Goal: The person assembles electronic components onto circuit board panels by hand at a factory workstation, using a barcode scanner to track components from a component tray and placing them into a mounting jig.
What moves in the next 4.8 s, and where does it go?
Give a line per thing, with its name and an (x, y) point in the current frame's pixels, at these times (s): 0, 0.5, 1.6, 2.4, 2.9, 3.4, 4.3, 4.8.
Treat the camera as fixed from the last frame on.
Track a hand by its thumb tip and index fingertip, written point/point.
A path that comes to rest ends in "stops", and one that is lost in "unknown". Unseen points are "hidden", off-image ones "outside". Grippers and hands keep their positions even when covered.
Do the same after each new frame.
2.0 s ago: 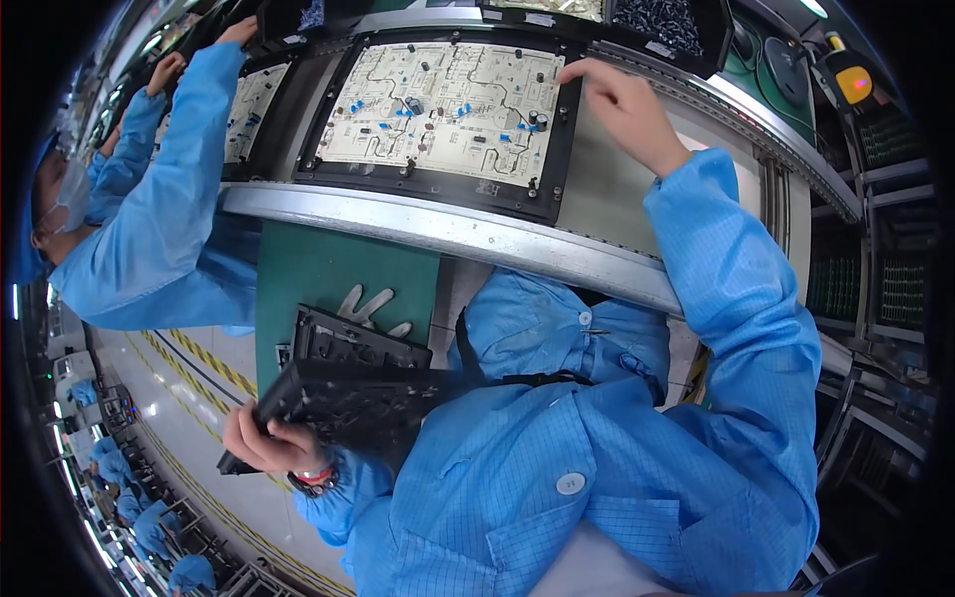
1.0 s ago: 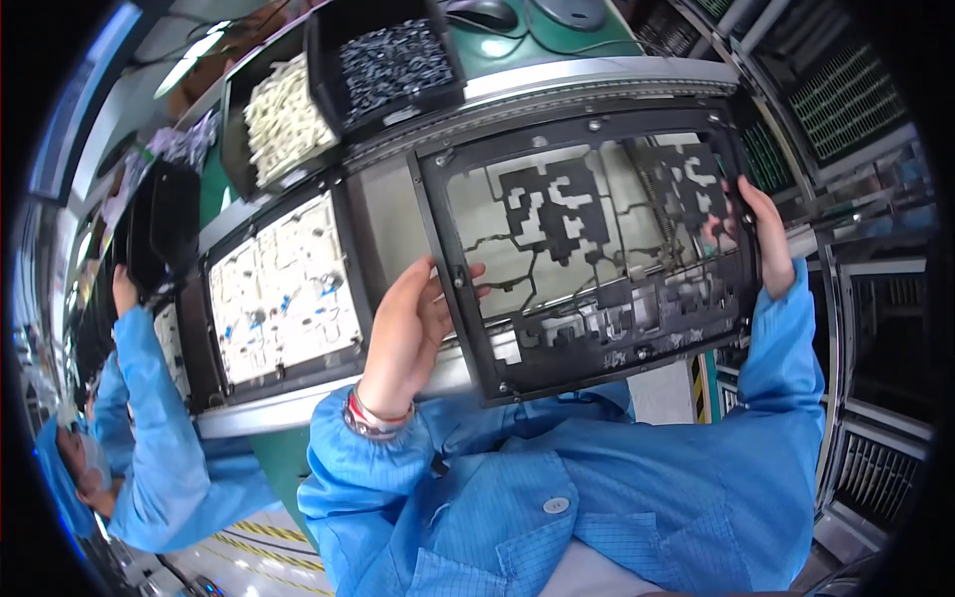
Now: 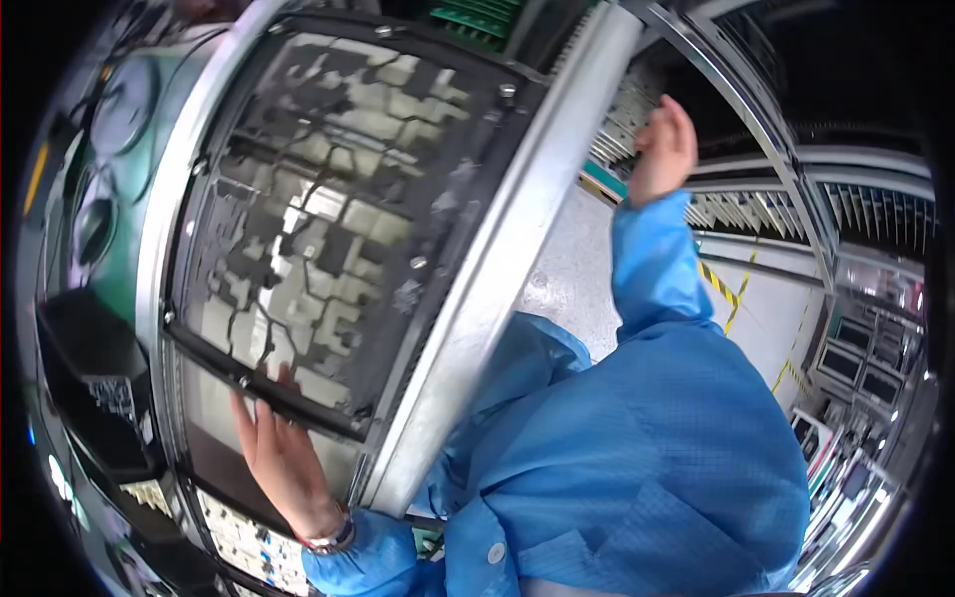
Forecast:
black mounting jig frame: (331, 224) (298, 250) stops
cream circuit board panel: hidden (648, 108) (692, 220) (211, 103) (200, 70) (219, 48) (213, 76) (330, 159)
left hand: (253, 405)/(234, 375) (451, 450)/(329, 433) outside/(183, 593) (181, 498)/(181, 497) (185, 524)/(172, 523) unknown
right hand: (659, 120)/(655, 105) (636, 137)/(628, 133) (675, 296)/(665, 269) (360, 145)/(321, 87) (325, 131)/(299, 76) (353, 107)/(328, 59) (360, 103)/(328, 50) (580, 130)/(483, 76)

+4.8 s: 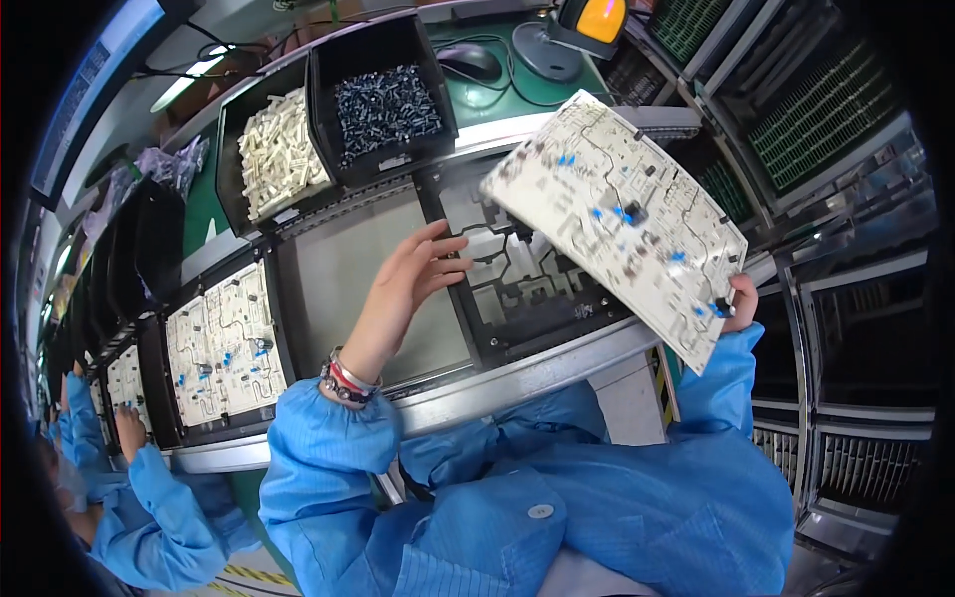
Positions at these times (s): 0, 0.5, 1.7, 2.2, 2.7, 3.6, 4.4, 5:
cream circuit board panel: (624, 216) (558, 237) (532, 237) (531, 240) (528, 239) (527, 239) (523, 239) (524, 248)
left hand: (423, 243)/(448, 226) (464, 304)/(467, 263) (468, 356)/(479, 325) (465, 356)/(473, 330) (468, 356)/(477, 327) (421, 207)/(431, 189) (401, 219)/(422, 200) (447, 282)/(474, 264)
right hand: (733, 278)/(707, 239) (713, 230)/(678, 202) (642, 253)/(631, 218) (644, 236)/(627, 216) (604, 199)/(594, 186) (619, 264)/(612, 254) (666, 279)/(653, 260) (650, 276)/(642, 269)

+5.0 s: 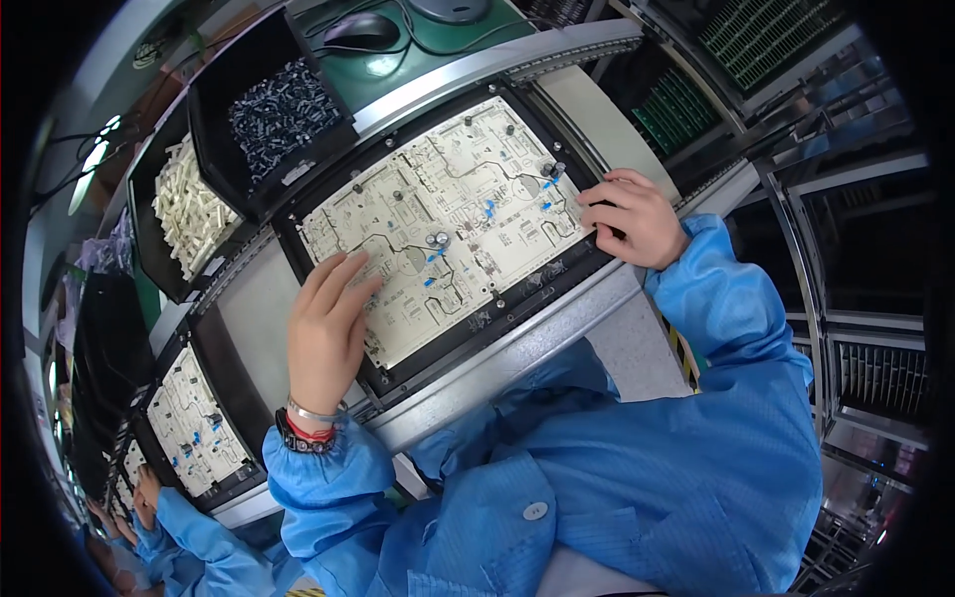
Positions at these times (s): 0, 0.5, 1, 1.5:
left hand: (353, 309)/(374, 280) (416, 145)/(424, 127) (414, 153)/(427, 130) (401, 153)/(429, 112)
right hand: (605, 229)/(592, 222) (501, 90)/(489, 76) (511, 95)/(513, 95) (486, 92)/(491, 91)

